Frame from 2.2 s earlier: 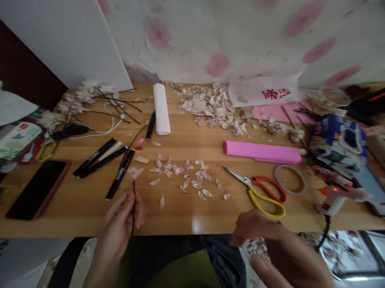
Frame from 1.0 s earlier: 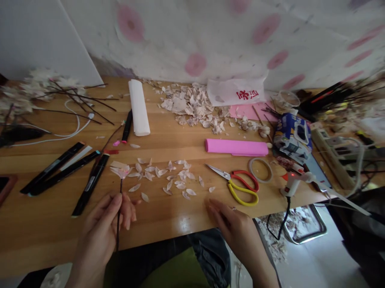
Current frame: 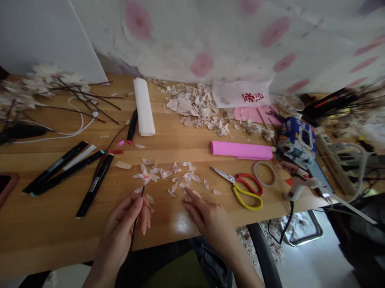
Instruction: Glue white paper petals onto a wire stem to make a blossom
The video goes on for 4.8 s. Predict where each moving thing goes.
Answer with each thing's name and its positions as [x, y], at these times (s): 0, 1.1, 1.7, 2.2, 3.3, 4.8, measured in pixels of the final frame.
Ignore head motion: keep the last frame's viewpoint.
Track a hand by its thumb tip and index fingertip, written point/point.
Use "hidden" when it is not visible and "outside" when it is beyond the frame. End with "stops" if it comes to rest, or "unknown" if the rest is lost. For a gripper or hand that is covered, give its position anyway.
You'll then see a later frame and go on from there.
paper blossom on a brown wire stem: [143, 190] [116, 190] [115, 189] [151, 190] [196, 209] [174, 202]
white paper petal: hidden hidden [185, 184] [185, 183] [214, 199] [187, 190]
left hand: [143, 196]/[146, 211] [115, 196]/[115, 219] [115, 194]/[118, 211] [146, 198]/[154, 217] [195, 220]/[194, 238] [168, 214]/[177, 228]
right hand: [189, 207]/[184, 188] [187, 186]/[186, 186] [188, 185]/[189, 189] [190, 188]/[185, 191] [224, 200]/[209, 198] [198, 191]/[197, 191]

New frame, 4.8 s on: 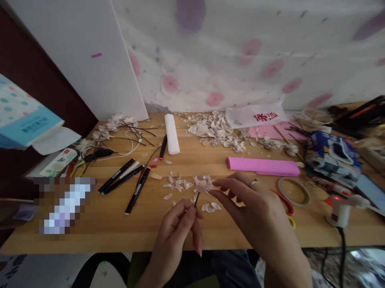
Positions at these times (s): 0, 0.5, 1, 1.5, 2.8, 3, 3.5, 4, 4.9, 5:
paper blossom on a brown wire stem: [197, 198] [205, 198] [206, 200] [213, 207] [217, 213] [217, 212] [216, 210] [210, 199] [197, 192] [192, 190]
left hand: [193, 205]/[200, 221] [202, 204]/[208, 222] [202, 205]/[209, 222] [208, 212]/[216, 231] [216, 217]/[219, 231] [215, 214]/[220, 231] [211, 213]/[220, 233] [205, 204]/[213, 222] [195, 196]/[200, 212] [192, 194]/[197, 210]
right hand: [214, 188]/[213, 189] [218, 189]/[218, 190] [220, 192]/[227, 193] [218, 201]/[213, 205] [218, 209]/[222, 215] [217, 210]/[222, 214] [219, 203]/[220, 211] [219, 201]/[214, 195] [252, 193]/[243, 193] [260, 194]/[257, 191]

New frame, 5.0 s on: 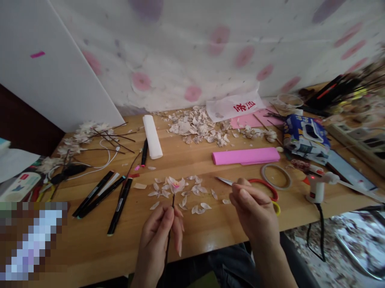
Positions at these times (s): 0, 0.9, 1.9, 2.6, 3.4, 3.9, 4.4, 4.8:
paper blossom on a brown wire stem: [173, 199] [183, 207] [197, 216] [203, 229] [205, 228] [188, 211] [179, 201] [189, 222]
left hand: [172, 205]/[180, 220] [180, 213]/[188, 228] [193, 223]/[199, 237] [195, 237]/[197, 260] [200, 236]/[204, 254] [184, 217]/[191, 236] [177, 208]/[185, 225] [182, 226]/[193, 235]
right hand: [241, 193]/[238, 189] [203, 212]/[206, 217] [198, 227]/[196, 212] [202, 239]/[204, 237] [205, 231]/[205, 232] [207, 211]/[201, 204] [233, 203]/[222, 215] [204, 252]/[209, 228]

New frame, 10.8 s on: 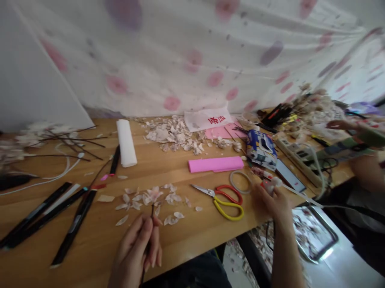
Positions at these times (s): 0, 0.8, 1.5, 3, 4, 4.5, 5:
paper blossom on a brown wire stem: [153, 208] [164, 214] [166, 219] [166, 220] [103, 212] [102, 212] [99, 211]
white hot glue gun with red pattern: [269, 183] [213, 252] [213, 263] hidden [273, 190] [264, 186] [262, 190]
left hand: [152, 216]/[159, 228] [158, 225]/[170, 240] [161, 230]/[171, 247] [160, 230]/[173, 248] [103, 222]/[111, 229] [107, 217]/[113, 225] [103, 216]/[108, 226]
right hand: [257, 183]/[266, 191] [204, 284]/[205, 249] [193, 286]/[213, 260] unknown

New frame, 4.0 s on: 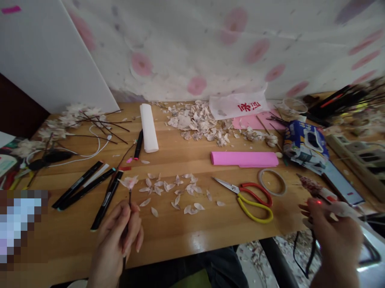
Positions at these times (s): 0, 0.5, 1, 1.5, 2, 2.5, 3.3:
paper blossom on a brown wire stem: [130, 196] [129, 195] [126, 193] [118, 202] [117, 206] [121, 204] [136, 216]
white hot glue gun with red pattern: [325, 202] [310, 194] [306, 197] stops
white paper petal: [188, 209] [188, 209] [188, 209] [188, 209] [188, 209] [197, 198] [180, 238]
left hand: [130, 206]/[137, 212] [134, 201]/[138, 209] [130, 199]/[134, 208] [123, 209]/[128, 219] [123, 213]/[126, 224] [127, 210]/[129, 219] [161, 233]/[145, 242]
right hand: [307, 197]/[308, 204] [294, 191]/[302, 197] [302, 219]/[319, 226] [194, 207]/[195, 205] [192, 202]/[192, 208] [201, 194]/[202, 199] [193, 231]/[191, 234]

